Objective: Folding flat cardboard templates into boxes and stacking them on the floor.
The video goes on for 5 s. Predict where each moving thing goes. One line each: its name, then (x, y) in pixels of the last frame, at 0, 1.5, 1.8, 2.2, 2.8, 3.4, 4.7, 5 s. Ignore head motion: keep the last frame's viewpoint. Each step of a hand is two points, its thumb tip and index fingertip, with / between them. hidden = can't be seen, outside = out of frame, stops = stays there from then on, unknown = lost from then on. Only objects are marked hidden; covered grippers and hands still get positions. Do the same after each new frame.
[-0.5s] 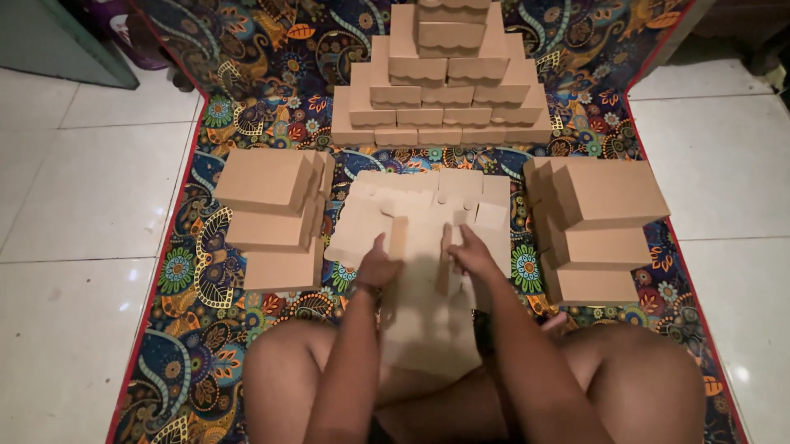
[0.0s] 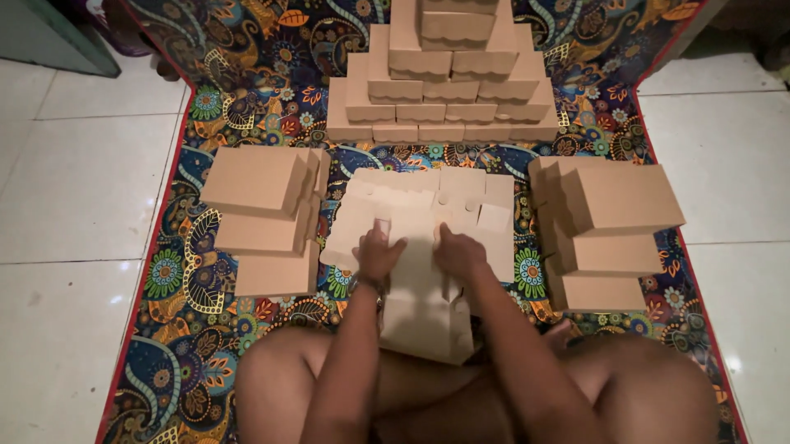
flat cardboard box template: (420, 279) (427, 271) (443, 265) (446, 231) (446, 238) (447, 234) stops
left hand: (405, 240)/(378, 221) (385, 240)/(384, 229) (386, 229)/(378, 221) (386, 252)/(374, 234) (416, 318)/(422, 265) (408, 262)/(417, 240) (432, 274)/(435, 246) (438, 287)/(437, 254)
right hand: (440, 252)/(442, 227) (466, 227)/(468, 224) (486, 219)/(490, 212) (495, 186)/(503, 175) (468, 338)/(457, 285) (463, 274)/(463, 274) (461, 260)/(463, 232) (464, 257)/(469, 237)

